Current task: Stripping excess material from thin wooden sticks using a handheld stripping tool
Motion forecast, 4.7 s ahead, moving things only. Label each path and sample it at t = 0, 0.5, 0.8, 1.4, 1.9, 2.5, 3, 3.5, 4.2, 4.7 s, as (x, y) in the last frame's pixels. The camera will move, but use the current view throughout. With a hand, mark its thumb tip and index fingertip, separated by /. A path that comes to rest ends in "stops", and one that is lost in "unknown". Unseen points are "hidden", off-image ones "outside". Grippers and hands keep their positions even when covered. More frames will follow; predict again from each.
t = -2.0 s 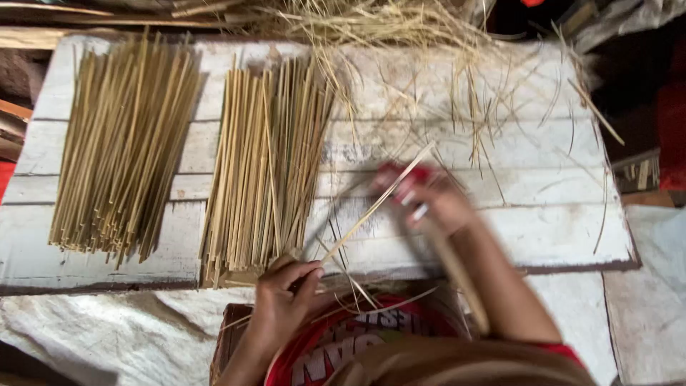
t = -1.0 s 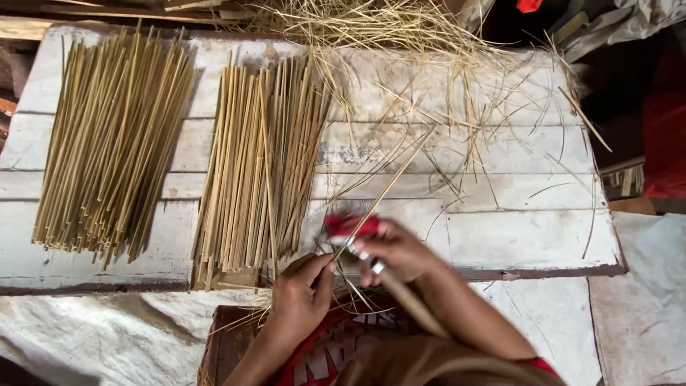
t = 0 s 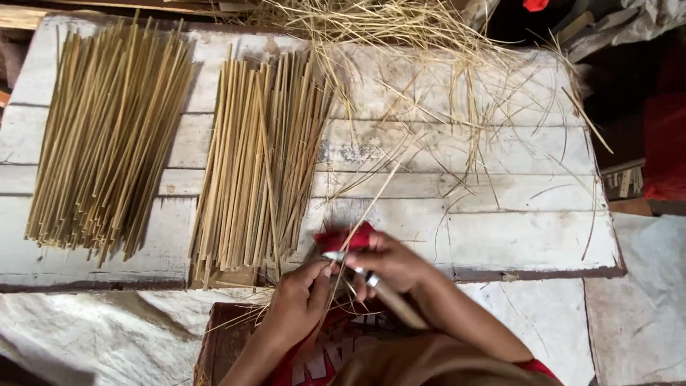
wooden-handled knife: (388, 294) (420, 282) (481, 238) (500, 222) (477, 239) (448, 256) (427, 266) (396, 280) (395, 285) (402, 284)
thin bamboo stick: (359, 223) (365, 217) (372, 235) (373, 221) (374, 226) (366, 230) (350, 244) (336, 250) (333, 259) (342, 269)
left hand: (329, 274)/(340, 269) (329, 283)/(339, 259) (319, 296)/(335, 274) (317, 288)/(327, 277) (323, 283)/(330, 274) (328, 276)/(335, 266) (322, 269)/(330, 259) (336, 256)/(334, 237) (337, 264)/(343, 264) (346, 269)/(354, 261)
right hand: (351, 258)/(336, 252) (400, 205)/(396, 200) (450, 167)/(429, 145) (489, 150)/(458, 129) (451, 177)/(443, 170) (419, 201)/(407, 188) (397, 216)/(389, 192) (371, 229)/(358, 212) (366, 243)/(355, 224) (370, 245)/(360, 237)

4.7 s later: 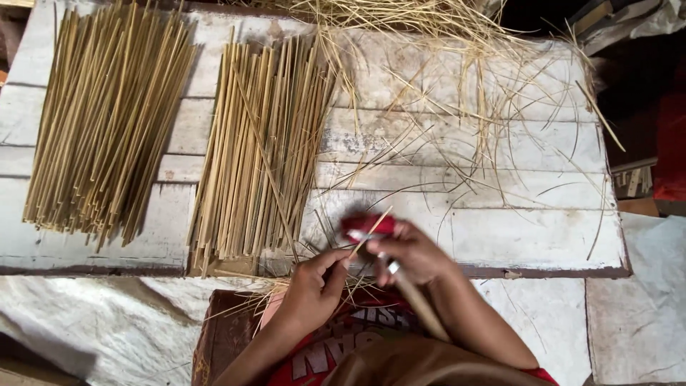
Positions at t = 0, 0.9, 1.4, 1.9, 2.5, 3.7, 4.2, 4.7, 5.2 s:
wooden-handled knife: (404, 282) (461, 271) (431, 265) (439, 275) (476, 251) (413, 270) (426, 253) (412, 268) (441, 256)
thin bamboo stick: (343, 265) (232, 168) (324, 230) (346, 239) (358, 238) (343, 249) (347, 247) (336, 263) (338, 264)
left hand: (347, 265)/(355, 257) (243, 182)/(255, 165) (295, 249)/(300, 241) (326, 255)/(329, 250) (331, 266)/(335, 260) (330, 274)/(341, 252) (334, 278)/(343, 255) (331, 276)/(345, 266) (326, 284)/(341, 278)
right hand: (373, 242)/(362, 233) (446, 216)/(438, 196) (413, 208)/(395, 187) (407, 214)/(390, 209) (459, 172)/(449, 168) (377, 225)/(367, 216) (391, 204)/(372, 179) (379, 225)/(364, 212) (407, 200)/(389, 177)

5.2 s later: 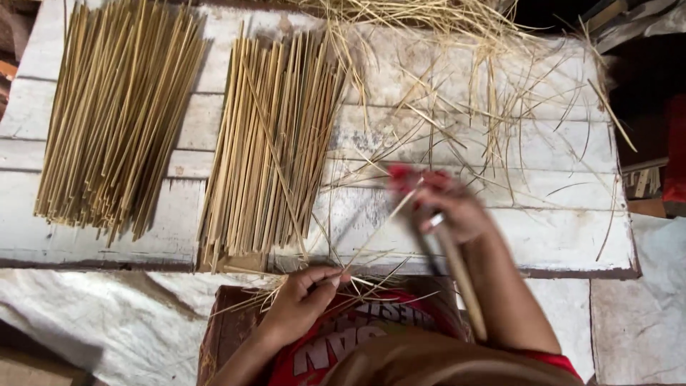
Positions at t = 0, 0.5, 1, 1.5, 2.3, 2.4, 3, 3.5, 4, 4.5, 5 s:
wooden-handled knife: (452, 257) (478, 249) (460, 259) (471, 254) (413, 273) (427, 263) (434, 263) (410, 292) (430, 274) (396, 272) (441, 221)
thin bamboo stick: (348, 264) (351, 256) (329, 265) (325, 262) (330, 248) (324, 258) (328, 262) (336, 272) (338, 264) (323, 250) (162, 271)
left hand: (336, 284)/(351, 278) (334, 275)/(337, 275) (328, 270)/(331, 266) (321, 268)/(321, 268) (325, 254)/(324, 255) (320, 263)/(320, 262) (333, 264)/(338, 259) (344, 269)/(350, 271) (337, 271)/(340, 269) (309, 265)/(318, 261) (174, 269)/(182, 265)
right hand: (419, 201)/(400, 177) (448, 186)/(431, 164) (427, 204)/(409, 185) (442, 193)/(428, 173) (377, 231)/(361, 212) (394, 218)/(381, 205) (405, 207)/(387, 196) (381, 240)/(374, 225) (400, 223)/(384, 200) (361, 236)/(345, 216) (419, 144)/(409, 131)

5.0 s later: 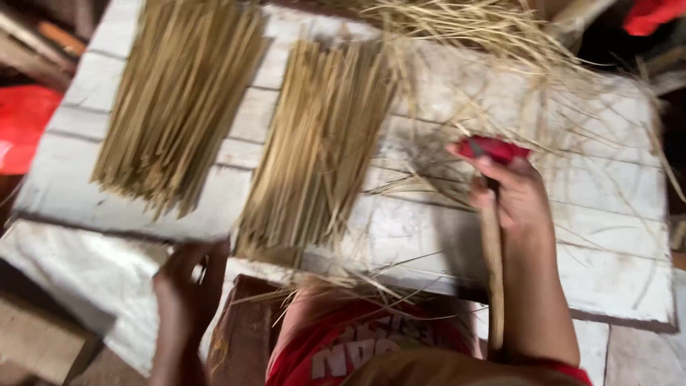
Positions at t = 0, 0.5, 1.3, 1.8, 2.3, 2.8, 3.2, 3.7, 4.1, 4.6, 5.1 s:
wooden-handled knife: (491, 241) (355, 211) (463, 272) (450, 273) (520, 222) (526, 241) (479, 267) (443, 277) (494, 259) (519, 230) (521, 245)
thin bamboo stick: hidden hidden (304, 166) (404, 188) (383, 206) (402, 222) (406, 212) (412, 196) (399, 203) (421, 201) (415, 212)
left hand: (219, 251)/(227, 248) (197, 178)/(191, 180) (317, 184)/(314, 178) (345, 255)/(350, 248) (327, 274)/(335, 271) (344, 282)/(353, 279) (350, 273)/(361, 274) (357, 265)/(362, 259) (353, 268)/(355, 257) (362, 265)/(364, 266) (354, 271)/(355, 273)
right hand: (479, 161)/(469, 146) (290, 138)/(281, 126) (440, 209)/(428, 194) (411, 212)/(396, 193) (488, 141)/(480, 131) (500, 154)/(470, 139) (435, 203)/(411, 184) (399, 232)/(376, 213) (474, 174)/(462, 153) (503, 145)/(482, 134) (493, 168)/(469, 150)

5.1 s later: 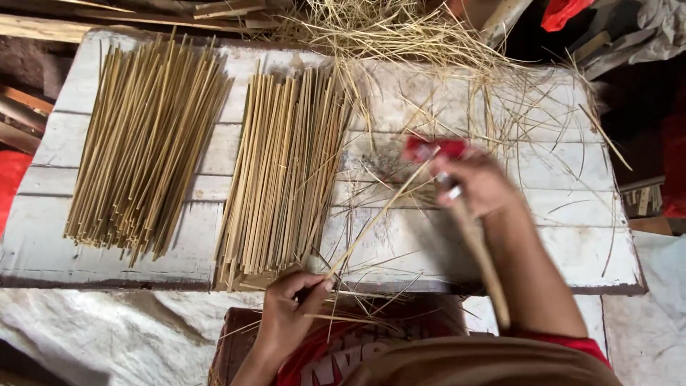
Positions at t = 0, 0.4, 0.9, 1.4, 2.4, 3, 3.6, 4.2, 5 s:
wooden-handled knife: (472, 234) (415, 278) (475, 228) (480, 229) (452, 250) (428, 273) (438, 270) (418, 285) (455, 280)
thin bamboo stick: (375, 219) (356, 214) (373, 226) (372, 222) (353, 237) (331, 266) (332, 279) (339, 274) (234, 191)
left hand: (329, 283)/(330, 286) (326, 266)/(333, 254) (323, 281)/(328, 276) (322, 282)/(325, 273) (322, 271)/(321, 265) (332, 268)/(328, 254) (342, 276)/(349, 270) (345, 275)/(351, 271) (234, 193)/(247, 178)
right hand: (435, 168)/(414, 155) (386, 209)/(366, 217) (449, 150)/(432, 149) (445, 150)/(432, 145) (413, 193)/(405, 174) (390, 215)/(379, 212) (399, 214)/(383, 199) (382, 241)/(369, 232) (434, 224)/(422, 206)

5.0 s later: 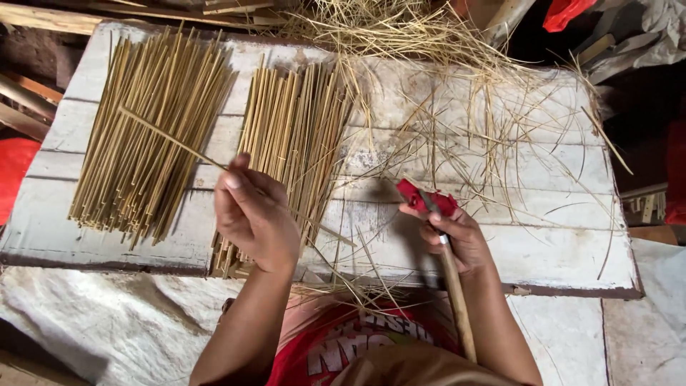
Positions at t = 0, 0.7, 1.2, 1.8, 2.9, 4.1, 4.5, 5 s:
wooden-handled knife: (451, 273) (456, 265) (413, 280) (470, 244) (404, 292) (477, 241) (468, 245) (449, 252)
thin bamboo stick: (236, 174) (354, 218) (357, 235) (360, 248) (338, 273) (337, 253) (336, 252) (329, 255)
left hand: (235, 176)/(248, 162) (247, 261)/(248, 242) (339, 255)/(340, 246) (330, 276)/(336, 270) (335, 279)/(345, 271) (323, 269)/(325, 268) (322, 266)/(322, 264) (323, 262)/(323, 260)
right hand: (432, 217)/(421, 200) (434, 202)/(429, 200) (376, 229)/(369, 225) (433, 177)/(421, 173) (366, 244)/(354, 230) (442, 179)/(427, 159) (430, 178)/(417, 174) (415, 193)/(401, 174)

